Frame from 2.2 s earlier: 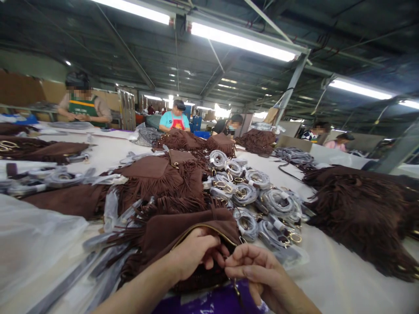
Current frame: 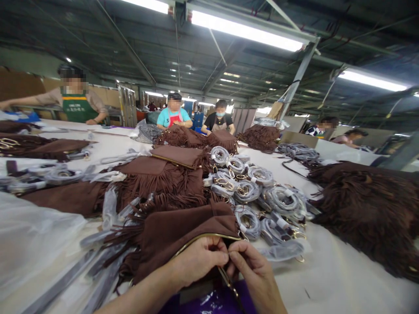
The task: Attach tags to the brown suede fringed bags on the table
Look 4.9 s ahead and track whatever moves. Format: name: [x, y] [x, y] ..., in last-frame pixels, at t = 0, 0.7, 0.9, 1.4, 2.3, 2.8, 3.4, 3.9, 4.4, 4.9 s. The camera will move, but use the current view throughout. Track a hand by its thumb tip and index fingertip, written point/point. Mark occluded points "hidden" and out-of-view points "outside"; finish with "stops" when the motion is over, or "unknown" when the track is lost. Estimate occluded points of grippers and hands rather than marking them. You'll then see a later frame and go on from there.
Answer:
coiled plastic-wrapped strap with gold clasp: [240, 307] outside outside outside outside outside outside outside outside outside
left hand: [227, 262]/[224, 259] [224, 252]/[221, 257] [224, 264]/[222, 265] [223, 280]/[221, 277] [222, 286]/[218, 286] [220, 281]/[216, 279] [223, 277]/[219, 276] [225, 270]/[221, 270] [227, 290]/[226, 289] [232, 286]/[229, 283]
right hand: [231, 251]/[229, 260] [230, 257]/[227, 265] [231, 261]/[225, 268] [231, 265]/[223, 270] [251, 273]/[242, 280] [235, 274]/[223, 277] outside/[228, 300] [238, 292]/[237, 294] [237, 296]/[237, 287] [242, 281]/[244, 297]

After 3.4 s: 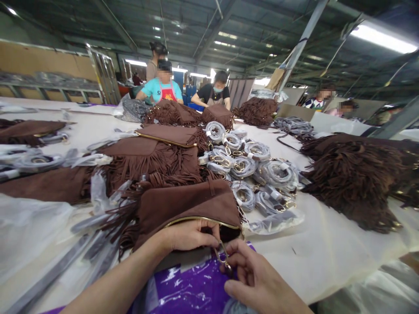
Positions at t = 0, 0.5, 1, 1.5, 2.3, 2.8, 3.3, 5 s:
brown suede fringed bag: [183, 208] [182, 209] [182, 212] [184, 213] [180, 207] [182, 208] [183, 211] [198, 218]
coiled plastic-wrapped strap with gold clasp: [237, 307] [239, 294] [239, 296] [238, 292] hidden hidden hidden [215, 282]
left hand: [219, 248]/[216, 248] [221, 243]/[217, 243] [223, 259]/[222, 258] [228, 255]/[225, 253] [222, 242]/[221, 240] [222, 243]/[220, 241] [224, 249]/[221, 250] [168, 239]/[168, 244]
right hand: [228, 279]/[224, 265] [233, 257]/[232, 259] [233, 262]/[232, 254] [238, 251]/[239, 262] [227, 237]/[225, 245] [225, 239]/[224, 249] [226, 242]/[228, 259] [223, 270]/[221, 243]

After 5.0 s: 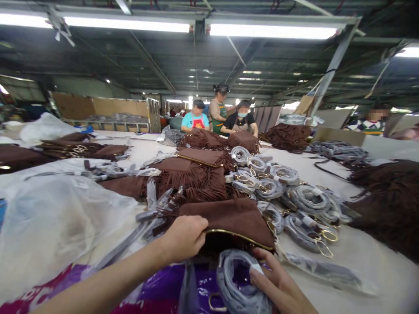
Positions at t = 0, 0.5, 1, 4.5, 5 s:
brown suede fringed bag: [226, 222] [225, 210] [219, 222] hidden hidden
coiled plastic-wrapped strap with gold clasp: [241, 281] [219, 252] hidden hidden hidden
left hand: [201, 234]/[201, 239] [205, 213]/[207, 218] [174, 264]/[190, 241] [198, 201]/[207, 199] [206, 160]/[204, 158]
right hand: [248, 266]/[247, 251] [231, 217]/[229, 217] [221, 240]/[215, 236] unknown

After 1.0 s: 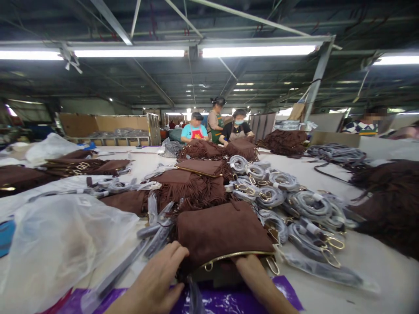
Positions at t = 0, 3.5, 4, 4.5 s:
brown suede fringed bag: [200, 167] [200, 167] [203, 166] [220, 190]
long folded plastic-wrapped strap: hidden [156, 168] [156, 168] [164, 183]
left hand: [176, 281]/[193, 255] [200, 213]/[208, 210] [206, 170]/[204, 168] [207, 199]/[212, 196]

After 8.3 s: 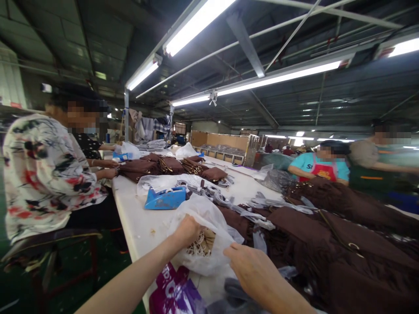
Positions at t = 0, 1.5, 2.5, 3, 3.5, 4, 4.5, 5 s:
brown suede fringed bag: [367, 288] [367, 288] [367, 288] [367, 288] [367, 288] outside outside outside
long folded plastic-wrapped strap: hidden outside outside outside [274, 294] [273, 302] [258, 293] [260, 293]
left hand: [211, 227]/[209, 228] outside unknown

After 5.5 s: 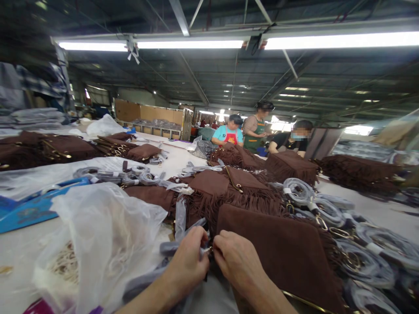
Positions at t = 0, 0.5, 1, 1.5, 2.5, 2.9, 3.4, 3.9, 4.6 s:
long folded plastic-wrapped strap: [154, 279] [157, 272] [156, 273] [159, 272] [163, 269] [163, 269] [161, 272] [166, 269] [168, 272]
left hand: [200, 256]/[207, 247] [211, 276]/[210, 257] [210, 272]/[220, 274] [208, 273]/[218, 273] [208, 278]/[216, 271] [210, 277]/[215, 269] [208, 270]/[217, 274] [209, 250]/[214, 244] [215, 254]/[214, 262]
right hand: [219, 248]/[216, 255] [223, 268]/[218, 275] [229, 274]/[225, 285] [226, 274]/[226, 279] [224, 266]/[223, 276] [222, 266]/[221, 276] [220, 267]/[218, 277] [217, 257]/[215, 266] [222, 249]/[219, 252]

